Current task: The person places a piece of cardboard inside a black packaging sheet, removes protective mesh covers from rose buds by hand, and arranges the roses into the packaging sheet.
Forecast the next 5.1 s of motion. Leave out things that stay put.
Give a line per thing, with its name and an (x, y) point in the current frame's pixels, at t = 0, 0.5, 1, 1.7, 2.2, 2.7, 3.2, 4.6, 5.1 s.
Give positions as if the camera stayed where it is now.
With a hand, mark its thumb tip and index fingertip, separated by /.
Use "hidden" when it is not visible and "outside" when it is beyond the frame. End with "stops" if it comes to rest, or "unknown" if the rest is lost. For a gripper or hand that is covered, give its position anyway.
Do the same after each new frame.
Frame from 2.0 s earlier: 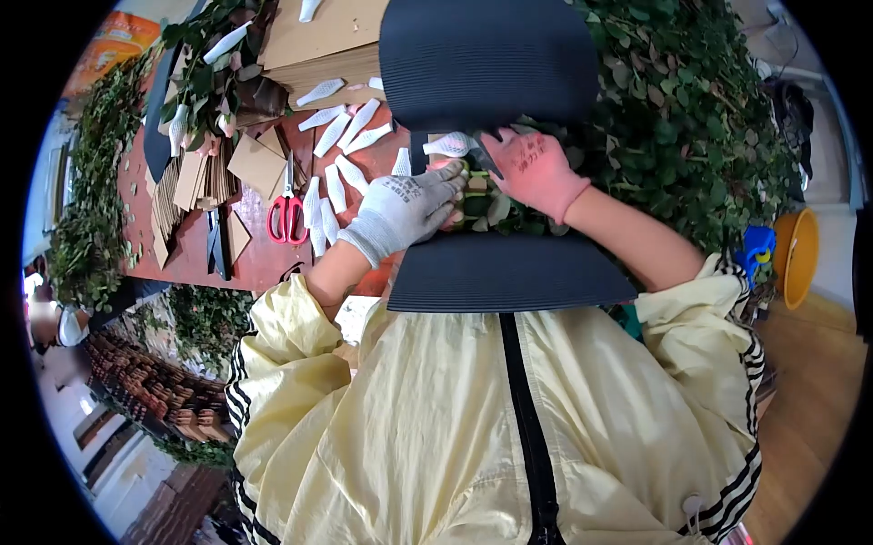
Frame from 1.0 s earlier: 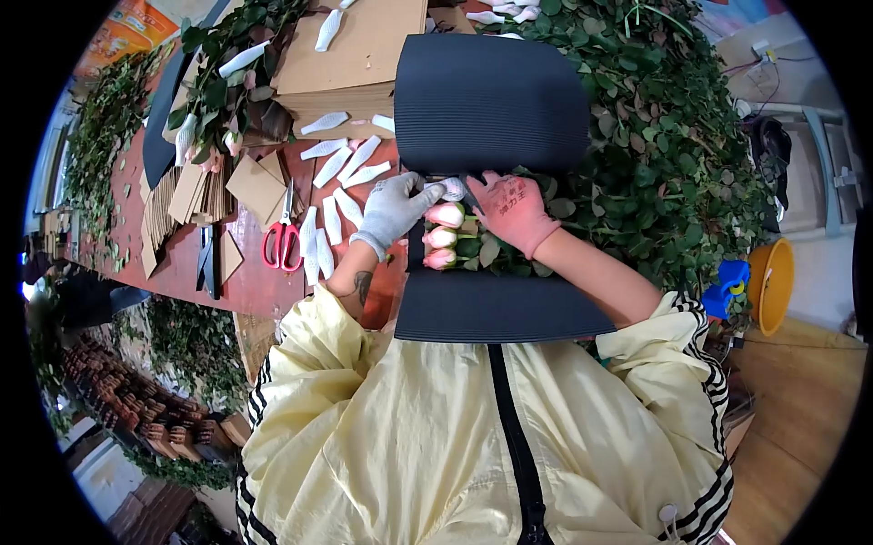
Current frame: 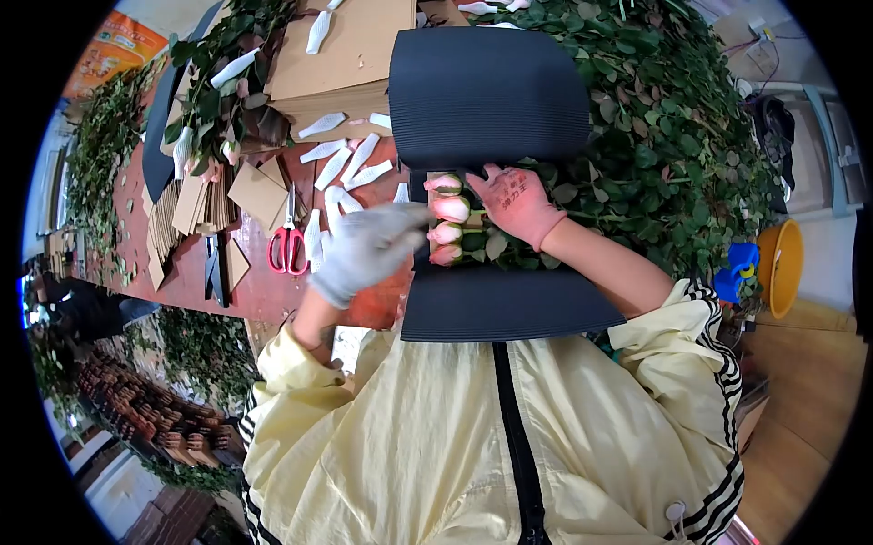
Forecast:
pink rose with leafy stem: hidden hidden hidden hidden hidden outside outside (844, 253) hidden
left hand: (420, 234)/(428, 214) (462, 234)/(469, 200) (457, 234)/(466, 199) (455, 235)/(464, 201) (456, 234)/(466, 198) (456, 235)/(466, 198) (458, 235)/(467, 200) outside unknown
right hand: (491, 197)/(476, 178) (511, 219)/(493, 184) (565, 32)/(555, 27) outside (571, 53)/(570, 41) (638, 14)/(634, 3) (727, 4)/outside (837, 235)/(837, 237) unknown

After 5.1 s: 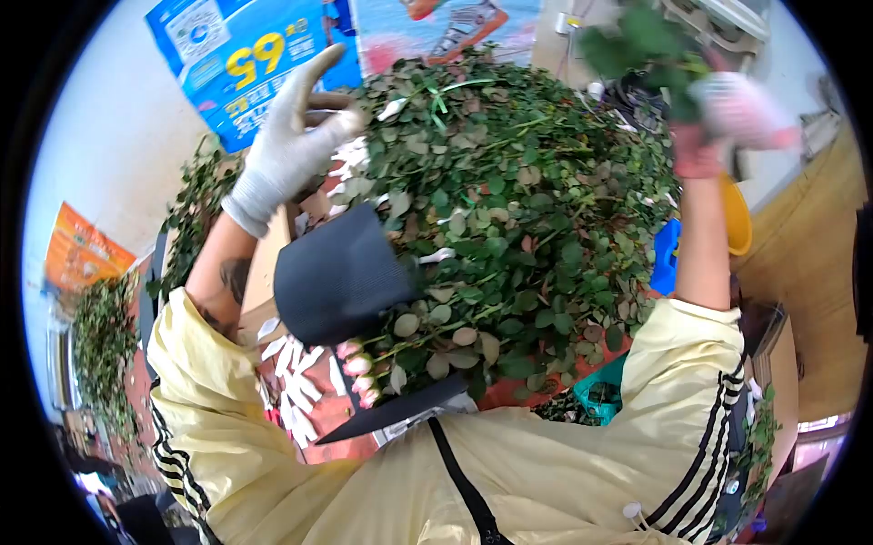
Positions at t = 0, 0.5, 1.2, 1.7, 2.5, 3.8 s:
pink rose with leafy stem: (675, 82) (338, 286) (325, 325) (386, 297) (397, 341) (352, 334)
white mesh bud cover: (743, 112) (324, 304) (229, 384) hidden hidden hidden
left hand: (362, 115)/(341, 52) (286, 344)/(272, 309) (213, 388)/(218, 365) (270, 383)/(243, 337) (379, 396)/(345, 332) (377, 388)/(360, 353)
right hand: (698, 83)/(695, 54) (388, 245)/(353, 223) (353, 317)/(310, 301) (409, 322)/(378, 277) (396, 332)/(395, 285) (385, 338)/(361, 328)

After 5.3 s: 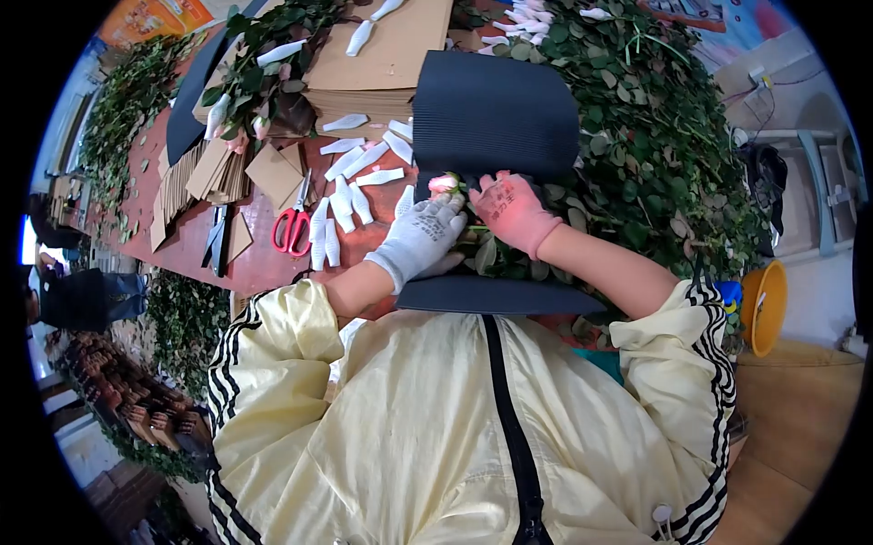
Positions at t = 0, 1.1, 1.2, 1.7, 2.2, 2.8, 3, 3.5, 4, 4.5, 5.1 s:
left hand: (457, 256)/(461, 214) (457, 250)/(461, 214) (457, 242)/(462, 212) (447, 212)/(450, 203) (422, 210)/(426, 200) (438, 219)/(434, 219) (438, 222)/(436, 219) (445, 242)/(446, 235) (386, 227)/(390, 215) (376, 207)/(379, 198) (442, 239)/(451, 217)
right hand: (491, 206)/(481, 191) (479, 199)/(472, 189) (480, 199)/(474, 189) (486, 201)/(478, 189) (479, 244)/(478, 222) (474, 253)/(480, 239) (476, 255)/(481, 239) (468, 269)/(475, 252) (490, 219)/(493, 207) (569, 94)/(571, 71) (477, 221)/(487, 205)

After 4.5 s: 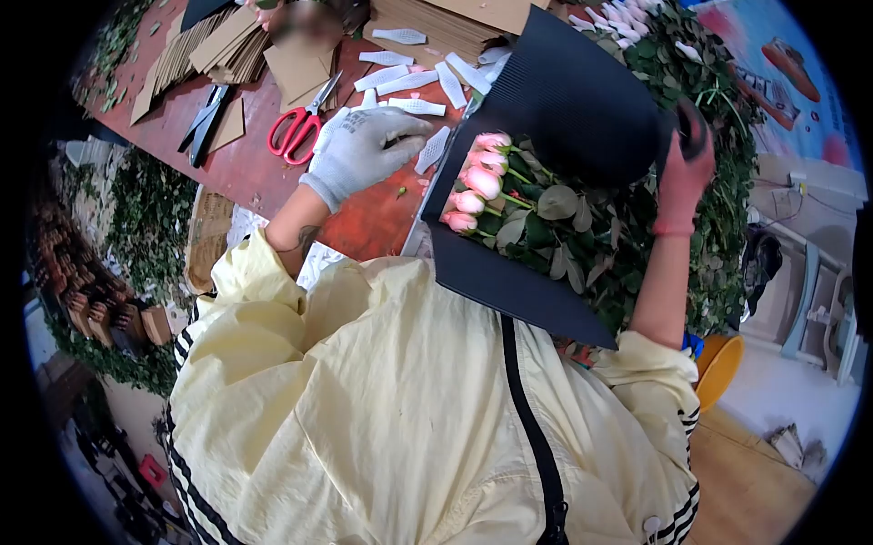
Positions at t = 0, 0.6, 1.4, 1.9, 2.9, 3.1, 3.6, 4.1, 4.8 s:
black corrugated packaging sheet: (562, 140) (562, 140) (562, 140) (562, 140) (562, 140) (562, 140) (562, 140) (548, 237) (517, 198)
left hand: (420, 141)/(425, 131) (476, 203)/(491, 182) (488, 186)/(480, 172) (492, 179)/(480, 170) (502, 176)/(496, 162) (493, 175)/(497, 159) (476, 156)/(504, 145) (448, 209)/(488, 197) (305, 78)/(252, 57)
right hand: (670, 124)/(681, 105) (513, 194)/(529, 183) (528, 174)/(527, 168) (532, 171)/(531, 172) (525, 170)/(525, 168) (529, 181)/(526, 172) (655, 117)/(673, 109) (619, 207)/(581, 160) (472, 231)/(471, 188)

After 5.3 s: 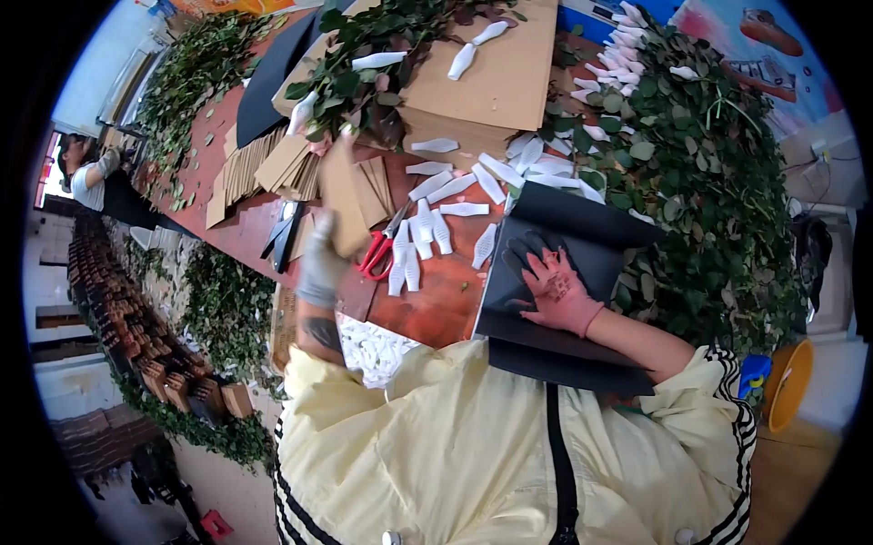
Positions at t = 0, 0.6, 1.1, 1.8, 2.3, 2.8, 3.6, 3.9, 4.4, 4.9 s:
black corrugated packaging sheet: (562, 286) (575, 296) (562, 302) (566, 273) (565, 273) (576, 278) (568, 282) (571, 282) (573, 279) (577, 275)
small brown cardboard piece: (345, 195) (549, 285) (555, 274) (538, 274) (539, 267) (547, 273) stops
bunch of mesh-covered roses: hidden hidden hidden hidden hidden hidden (650, 108) (630, 129) (639, 133) hidden
left hand: (327, 207)/(348, 207) (531, 293)/(538, 289) (517, 370)/(522, 318) (526, 340)/(524, 326) (537, 344)/(529, 329) (537, 343)/(530, 328) (541, 344)/(535, 327) (538, 339)/(535, 326) (539, 336)/(536, 328) (545, 346)/(536, 330)
right hand: (522, 314)/(525, 271) (571, 277)/(560, 263) (571, 264)/(568, 261) (559, 273)/(570, 265) (555, 271)/(578, 256) (675, 146)/(675, 131) (693, 114)/(701, 97) (656, 145)/(646, 127) (657, 147)/(656, 135) unknown

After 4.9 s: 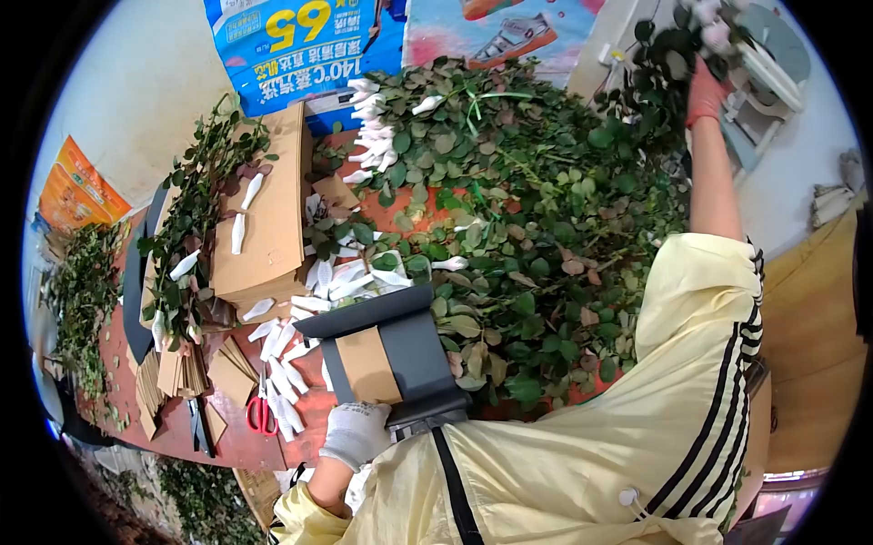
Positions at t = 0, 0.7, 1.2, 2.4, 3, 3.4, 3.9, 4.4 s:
black corrugated packaging sheet: (393, 357) (395, 368) (393, 359) (410, 386) stops
bunch of mesh-covered roses: (689, 54) (553, 57) (450, 110) (503, 57) (624, 126) (563, 217) (573, 206) (572, 227)
leafy rose with mesh-covered bud: hidden (559, 98) hidden (509, 110) (623, 169) (530, 191) (323, 171) (356, 325)
leafy rose with mesh-covered bud: hidden (527, 3) (408, 119) (483, 26) (645, 94) (546, 224) (568, 200) (554, 220)
left hand: (394, 428)/(384, 418) (395, 443)/(379, 413) (396, 429)/(388, 410) (382, 413)/(363, 350) (454, 190)/(454, 177) (557, 203)/(550, 151) (251, 152)/(270, 145) (583, 316)/(599, 192)
right hand: (687, 51)/(697, 46) (549, 105)/(565, 66) (495, 102)/(471, 77) (516, 101)/(507, 63) (612, 155)/(629, 123) (555, 221)/(551, 174) (564, 222)/(563, 176) (535, 245)/(551, 188)

